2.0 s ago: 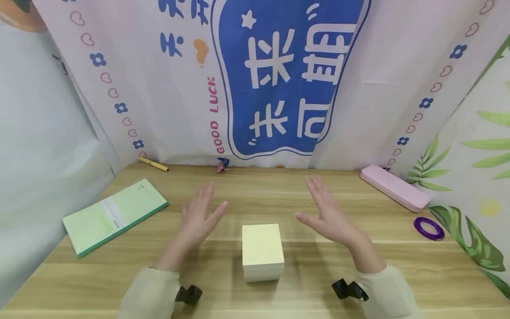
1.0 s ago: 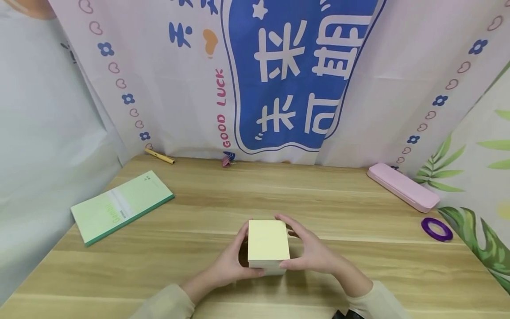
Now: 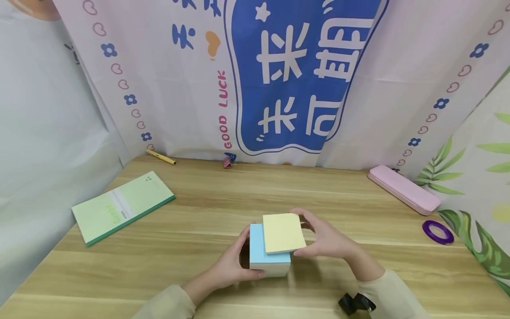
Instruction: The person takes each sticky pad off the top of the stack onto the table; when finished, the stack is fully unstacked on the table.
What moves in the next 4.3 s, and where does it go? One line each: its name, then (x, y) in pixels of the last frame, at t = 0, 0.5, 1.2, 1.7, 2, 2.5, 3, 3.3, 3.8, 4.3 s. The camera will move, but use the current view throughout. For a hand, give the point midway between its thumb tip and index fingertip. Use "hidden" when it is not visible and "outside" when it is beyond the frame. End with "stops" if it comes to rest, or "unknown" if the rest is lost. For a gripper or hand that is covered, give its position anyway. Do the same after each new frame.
yellow sticky pad: (284, 233) (278, 225) (278, 227) (280, 196) (269, 180) (256, 184) stops
right hand: (283, 231) (280, 221) (276, 226) (278, 198) (266, 181) (252, 183) (257, 182) (257, 183) (265, 182) (271, 220)

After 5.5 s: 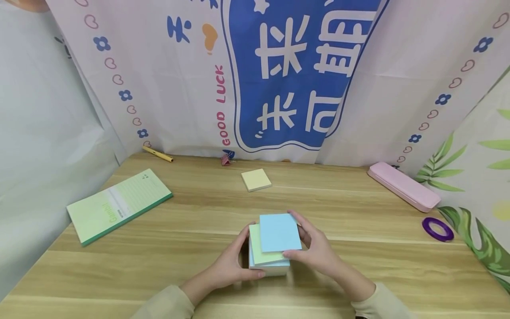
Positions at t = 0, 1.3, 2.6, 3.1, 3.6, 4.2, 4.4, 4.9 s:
blue sticky pad: (280, 233) (290, 178) stops
green sticky pad: (263, 252) (263, 252) (263, 252) (263, 252) (272, 243) (277, 244) (277, 244) (283, 241)
right hand: (280, 229) (290, 175) (293, 186) (278, 221) (270, 239) (277, 238) (273, 240) (285, 238)

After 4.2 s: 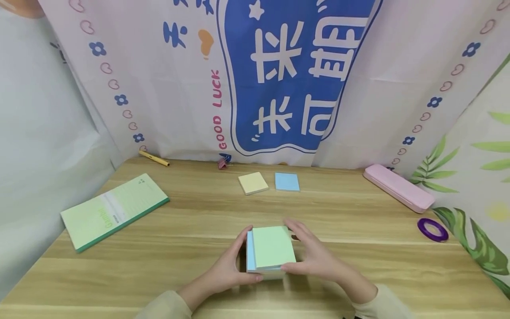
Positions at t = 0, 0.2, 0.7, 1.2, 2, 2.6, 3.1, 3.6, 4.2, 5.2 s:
green sticky pad: (273, 247) (273, 247) (280, 244) (290, 232) (322, 183) (320, 186) stops
blue sticky pad: (251, 254) (251, 254) (251, 254) (251, 254) (251, 254) (251, 254) (251, 254) (251, 254) (251, 254) (279, 249)
right hand: (274, 241) (269, 243) (282, 240) (295, 228) (324, 182) (321, 185) (319, 181) (317, 179) (281, 223) (279, 247)

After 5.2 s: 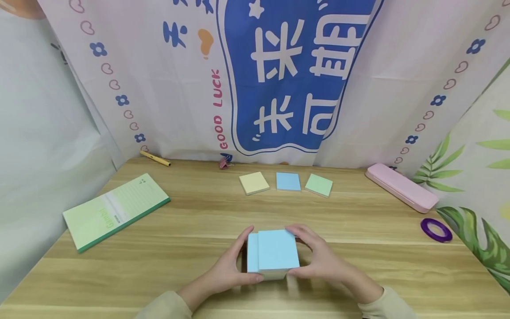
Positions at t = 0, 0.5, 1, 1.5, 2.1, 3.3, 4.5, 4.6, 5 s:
blue sticky pad: (278, 250) (318, 198) (357, 176) (358, 183) (356, 186) stops
blue sticky pad: (253, 253) (253, 253) (253, 253) (253, 253) (253, 253) (253, 253) (273, 242) stops
right hand: (279, 247) (320, 202) (354, 178) (355, 184) (355, 187) (269, 232) (277, 240) (276, 238) (274, 241)

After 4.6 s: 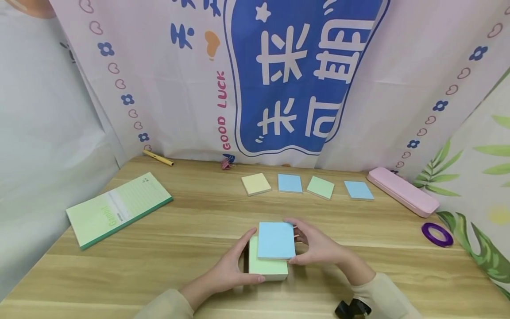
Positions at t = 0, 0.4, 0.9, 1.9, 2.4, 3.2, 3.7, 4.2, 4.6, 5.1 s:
blue sticky pad: (277, 241) (275, 242) (276, 226) (261, 208) stops
green sticky pad: (265, 263) (265, 263) (265, 263) (265, 263) (265, 263) (265, 263) (269, 256) (277, 255) (283, 255) (295, 224)
right hand: (279, 239) (276, 242) (276, 225) (262, 207) (271, 203) (273, 247) (267, 253) (276, 253) (281, 252) (294, 225)

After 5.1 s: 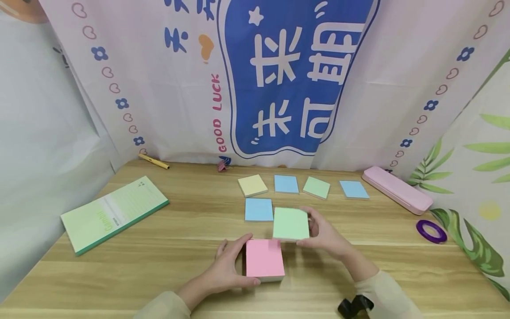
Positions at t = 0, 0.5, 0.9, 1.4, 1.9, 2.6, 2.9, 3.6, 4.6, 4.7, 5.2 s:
green sticky pad: (291, 224) (295, 209) stops
pink sticky pad: (265, 258) (265, 258) (265, 258) (265, 258) (265, 258) (265, 259) (269, 257) (302, 233) (328, 213) stops
right hand: (291, 225) (293, 208) (291, 207) (293, 206) (285, 221) (268, 256) (270, 256) (303, 232) (329, 211) (330, 210) (336, 209)

